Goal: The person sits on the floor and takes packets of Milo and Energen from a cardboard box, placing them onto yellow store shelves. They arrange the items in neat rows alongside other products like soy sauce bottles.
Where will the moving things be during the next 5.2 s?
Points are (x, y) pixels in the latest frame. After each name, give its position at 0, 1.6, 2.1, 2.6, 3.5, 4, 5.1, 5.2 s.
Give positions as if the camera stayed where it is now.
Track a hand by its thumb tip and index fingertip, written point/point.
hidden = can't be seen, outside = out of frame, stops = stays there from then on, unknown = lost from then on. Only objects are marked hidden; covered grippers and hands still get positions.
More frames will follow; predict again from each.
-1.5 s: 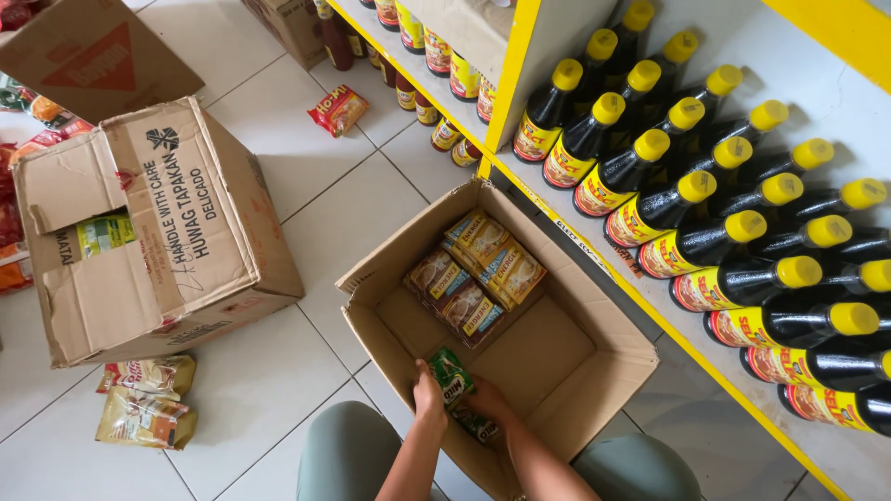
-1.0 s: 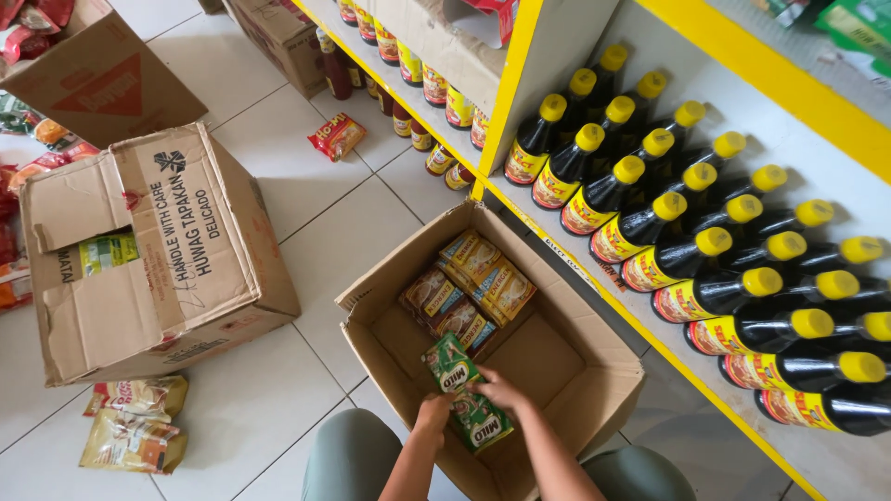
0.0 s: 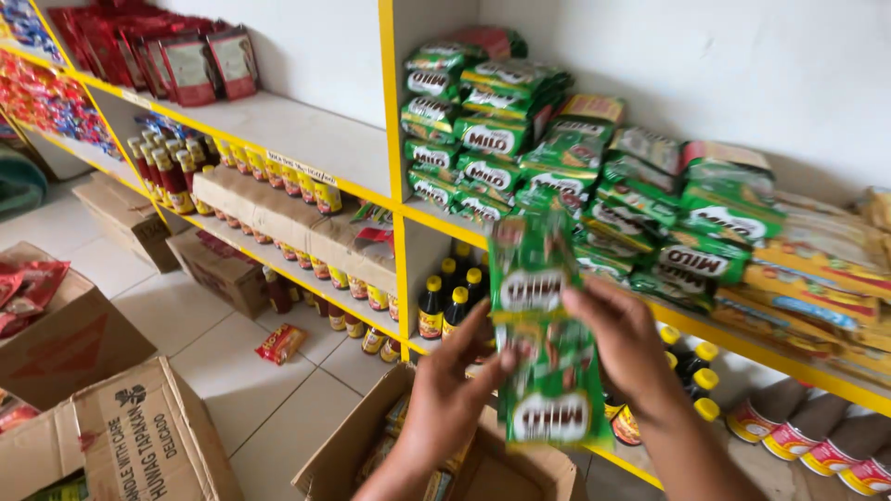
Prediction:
green Milo twin sachet pack: (543, 331) hidden hidden hidden hidden hidden (586, 142) (586, 142)
brown Energen twin sachet pack: (392, 490) (392, 490) (392, 490) (392, 490) (385, 494) outside outside (605, 500)
left hand: (512, 362)/(491, 309) (494, 188)/(486, 183) outside outside outside outside outside/(559, 492) outside/(584, 486)

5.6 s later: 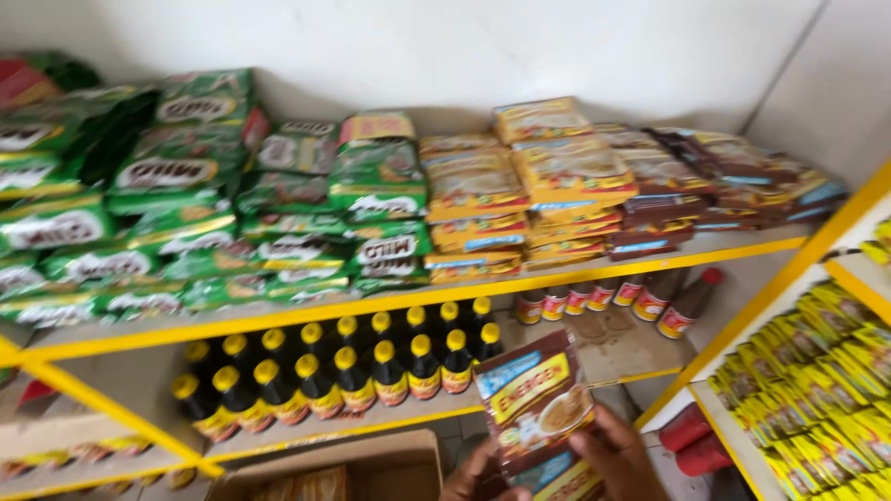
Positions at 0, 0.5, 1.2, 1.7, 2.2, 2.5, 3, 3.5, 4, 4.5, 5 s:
brown Energen twin sachet pack: (544, 438) (885, 119) (809, 105) (808, 98) (767, 133) (768, 131) (806, 133) hidden hidden hidden hidden
left hand: (527, 487)/(517, 428) (700, 435)/(695, 386) (844, 217)/(862, 179) (839, 157)/(852, 117) (827, 191)/(824, 170) (823, 199)/(817, 171) (824, 188)/(828, 152) (390, 481)/(417, 428) outside outside outside
right hand: (576, 436)/(563, 406) outside (834, 77)/(834, 75) (834, 85)/(824, 84) (803, 131)/(795, 121) (802, 122)/(801, 118) (815, 136)/(806, 131) (527, 460)/(510, 451) outside outside outside

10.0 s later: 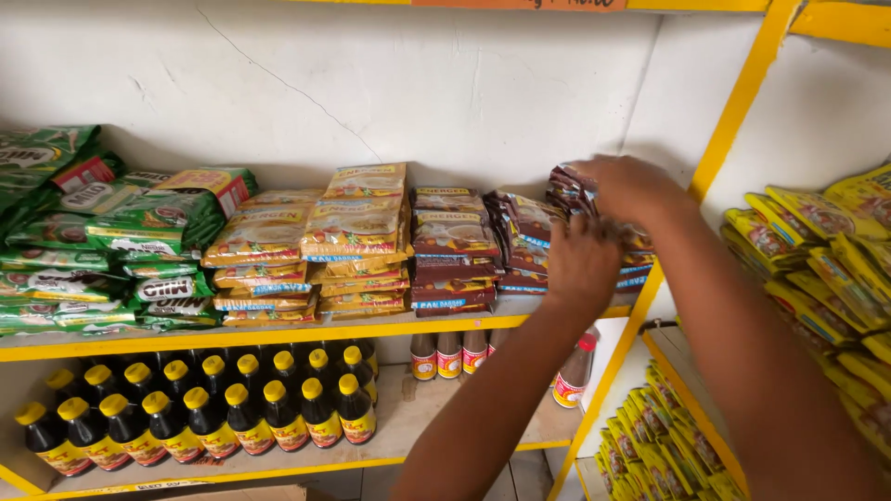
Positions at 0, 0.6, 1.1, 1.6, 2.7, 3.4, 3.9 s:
left hand: (605, 251)/(602, 235) (579, 336)/(580, 294) outside outside outside outside outside
right hand: (607, 204)/(588, 186) (586, 185)/(577, 165) outside outside outside outside outside

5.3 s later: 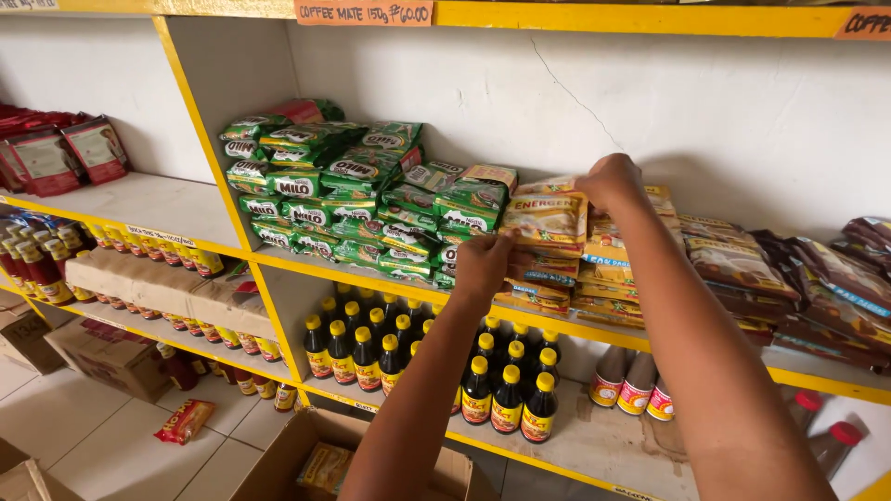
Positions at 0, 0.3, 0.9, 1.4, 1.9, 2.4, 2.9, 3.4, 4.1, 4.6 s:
bunch of yellow Energen sachets: (326, 468) (326, 468) (326, 468) (326, 468) (322, 492) outside outside outside (310, 500) outside
left hand: (512, 229)/(522, 247) (512, 229)/(522, 249) (395, 396)/(405, 411) outside (312, 500)/outside outside outside outside (285, 494)/(312, 496) outside/(340, 495)
right hand: (572, 182)/(587, 183) (563, 199)/(576, 195) (526, 352)/(524, 349) (372, 500)/(372, 498) (354, 499)/(374, 473) outside/(346, 500) outside/(326, 496) outside outside/(336, 483) outside/(392, 484)

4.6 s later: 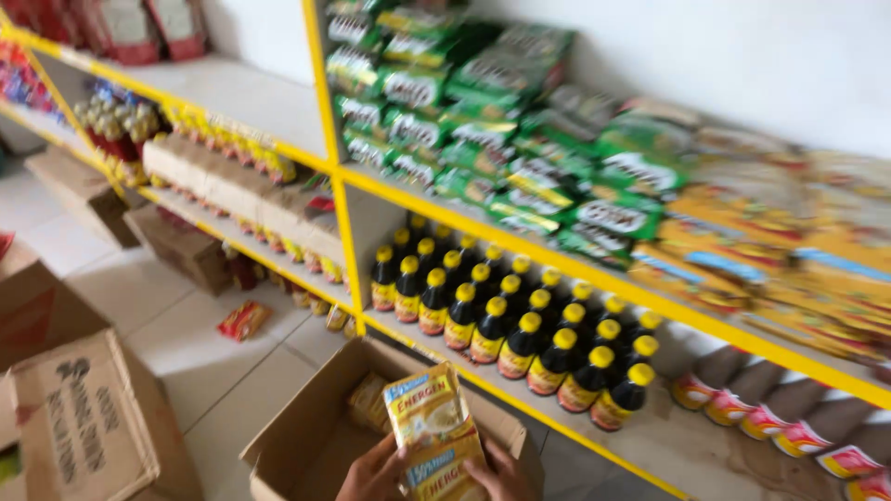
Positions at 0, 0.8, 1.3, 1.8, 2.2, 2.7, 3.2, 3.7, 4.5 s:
bunch of yellow Energen sachets: (437, 445) (876, 318) (819, 111) (834, 141) (824, 133) (862, 141) hidden hidden hidden
bunch of yellow Energen sachets: (369, 399) (369, 399) (369, 399) (369, 399) (369, 399) (369, 399) (369, 399) (403, 430) (413, 424)
left hand: (407, 444)/(413, 428) (771, 265)/(741, 255) (799, 72)/(752, 101) (841, 130)/(808, 131) (833, 141)/(801, 135) (453, 320)/(473, 333) (366, 446)/(363, 455) (398, 436)/(389, 442) (382, 424)/(396, 437)
right hand: (468, 457)/(464, 427) outside/(868, 305) (864, 111)/(846, 122) (843, 126)/(856, 128) (844, 127)/(841, 133) (853, 374)/(822, 344) (448, 466)/(445, 459) (437, 465)/(437, 467) (438, 429)/(438, 429)

